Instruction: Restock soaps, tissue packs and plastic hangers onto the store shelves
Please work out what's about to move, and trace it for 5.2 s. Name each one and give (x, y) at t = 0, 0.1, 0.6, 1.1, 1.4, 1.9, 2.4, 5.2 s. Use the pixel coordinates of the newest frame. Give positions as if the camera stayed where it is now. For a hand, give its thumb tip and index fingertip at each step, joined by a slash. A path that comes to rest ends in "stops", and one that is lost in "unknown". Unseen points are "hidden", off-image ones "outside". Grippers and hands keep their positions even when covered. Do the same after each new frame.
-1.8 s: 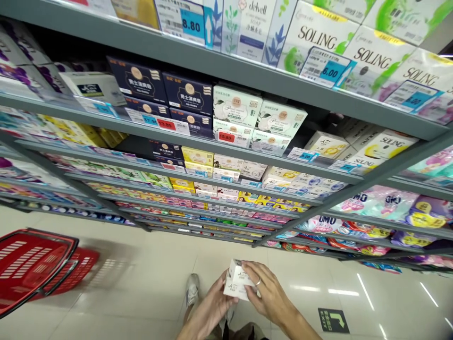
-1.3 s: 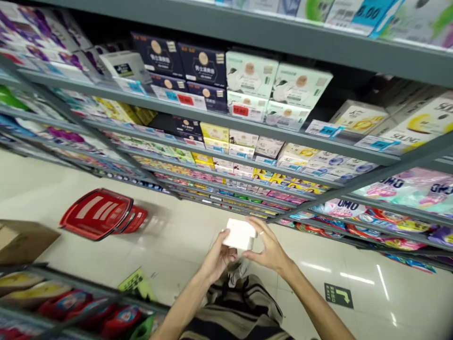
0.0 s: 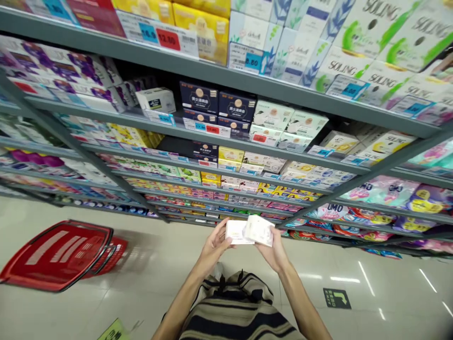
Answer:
white soap box with lilac print: (259, 230) (253, 234) (246, 239) (227, 242) (226, 250) (224, 251) stops
white soap box with lilac print: (238, 232) (236, 235) (247, 249) (238, 243) (239, 252) (237, 251) stops
left hand: (231, 237)/(228, 217) (232, 237)/(231, 220) (244, 237)/(241, 231) (225, 238)/(227, 235) (223, 246)/(227, 244) (221, 248)/(224, 247) stops
right hand: (268, 224)/(254, 220) (262, 228)/(251, 223) (247, 257)/(258, 227) (278, 195)/(274, 189) (276, 170)/(275, 167) (274, 172)/(275, 170) (272, 173)/(275, 171) (267, 172)/(270, 166)

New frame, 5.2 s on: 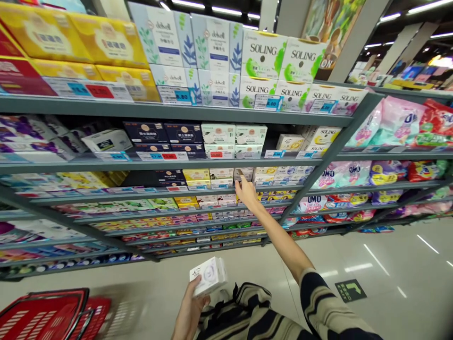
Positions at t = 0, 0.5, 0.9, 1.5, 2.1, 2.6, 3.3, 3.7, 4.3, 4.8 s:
white soap box with lilac print: (205, 276) (213, 265) (224, 246) (219, 246) (243, 217) (237, 228) (228, 236) (226, 237) (236, 222) (250, 175)
white soap box with lilac print: (220, 274) (229, 262) (240, 245) (235, 244) (244, 208) (251, 191) (245, 175) (244, 176) (244, 173) hidden
left hand: (202, 273)/(206, 272) (210, 261)/(211, 256) (220, 243)/(222, 239) (215, 244)/(217, 240) (239, 213)/(235, 206) (235, 221)/(232, 221) (224, 229)/(223, 228) (222, 230)/(221, 229) (231, 218)/(227, 210) (241, 185)/(241, 177)
right hand: (237, 183)/(241, 176) (243, 199)/(239, 194) (233, 181)/(235, 173) (231, 178)/(234, 175) (251, 212)/(246, 206) (259, 192)/(256, 184) (255, 180)/(251, 171) (253, 181)/(250, 172) (245, 207)/(241, 196) (258, 181)/(256, 171)

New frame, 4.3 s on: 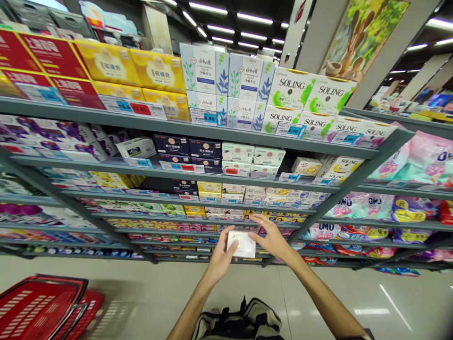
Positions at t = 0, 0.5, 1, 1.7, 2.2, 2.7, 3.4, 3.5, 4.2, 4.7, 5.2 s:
white soap box with lilac print: (242, 244) (261, 195) (258, 191) stops
left hand: (237, 240)/(234, 228) (251, 205)/(252, 196) (252, 206)/(249, 191) (257, 206)/(253, 193) (254, 207)/(248, 193) stops
right hand: (253, 228)/(250, 216) (269, 203)/(268, 193) (265, 200)/(265, 190) (265, 198)/(263, 193) (267, 198)/(265, 195) (265, 199)/(266, 194) (265, 203)/(265, 197) (265, 202)/(265, 197) (265, 203)/(265, 197) (266, 201)/(268, 195) (266, 201)/(270, 194)

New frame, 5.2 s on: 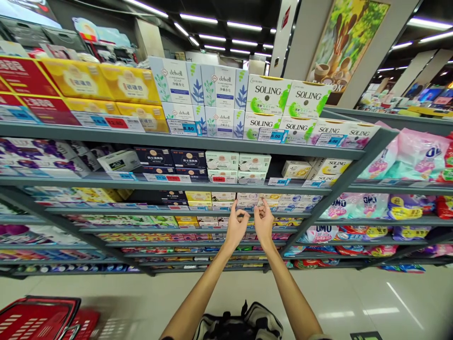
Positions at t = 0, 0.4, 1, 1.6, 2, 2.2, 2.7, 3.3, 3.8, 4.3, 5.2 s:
left hand: (248, 213)/(236, 198) (250, 214)/(235, 200) (251, 213)/(235, 199) (229, 213)/(216, 201) (226, 213)/(212, 201) (225, 214)/(212, 202) stops
right hand: (257, 207)/(262, 198) (254, 211)/(257, 202) (254, 211)/(257, 202) (235, 212)/(237, 202) (232, 212)/(234, 201) (232, 212)/(234, 202) (231, 212)/(234, 201) stops

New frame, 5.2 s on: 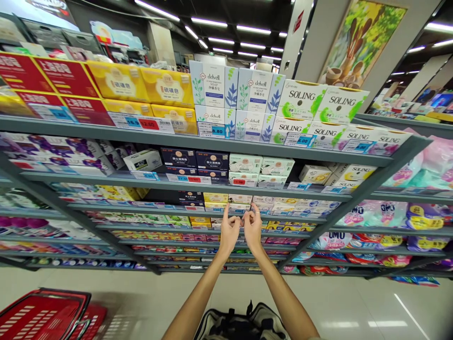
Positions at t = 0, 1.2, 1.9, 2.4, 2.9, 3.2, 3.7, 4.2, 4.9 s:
left hand: (239, 217)/(228, 203) (239, 216)/(229, 202) (241, 216)/(229, 203) (239, 214)/(229, 201) (238, 216)/(232, 204) (230, 215)/(226, 209) (228, 217)/(226, 211) (231, 214)/(226, 205) (241, 218)/(245, 214)
right hand: (248, 211)/(251, 202) (248, 213)/(252, 202) (248, 214)/(252, 203) (248, 214)/(252, 203) (247, 215)/(251, 204) (248, 216)/(250, 206) (239, 204)/(236, 195) (241, 200)/(239, 197) (271, 219)/(270, 210)

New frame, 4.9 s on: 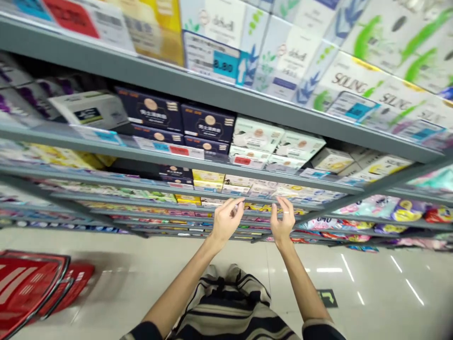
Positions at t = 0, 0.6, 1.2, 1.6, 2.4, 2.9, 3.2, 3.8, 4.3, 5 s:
left hand: (240, 205)/(245, 200) (257, 194)/(256, 181) (263, 193)/(252, 179) (266, 192)/(255, 178) (255, 211)/(245, 199) (264, 204)/(248, 189) (264, 204)/(248, 189) (265, 203)/(250, 189) (265, 202)/(251, 189) (289, 207)/(278, 194)
right hand: (274, 207)/(275, 198) (281, 188)/(278, 187) (278, 191)/(274, 185) (280, 189)/(274, 189) (283, 207)/(281, 197) (272, 206)/(274, 193) (270, 205)/(272, 192) (272, 203)/(273, 192) (274, 202)/(274, 191) (297, 200)/(296, 190)

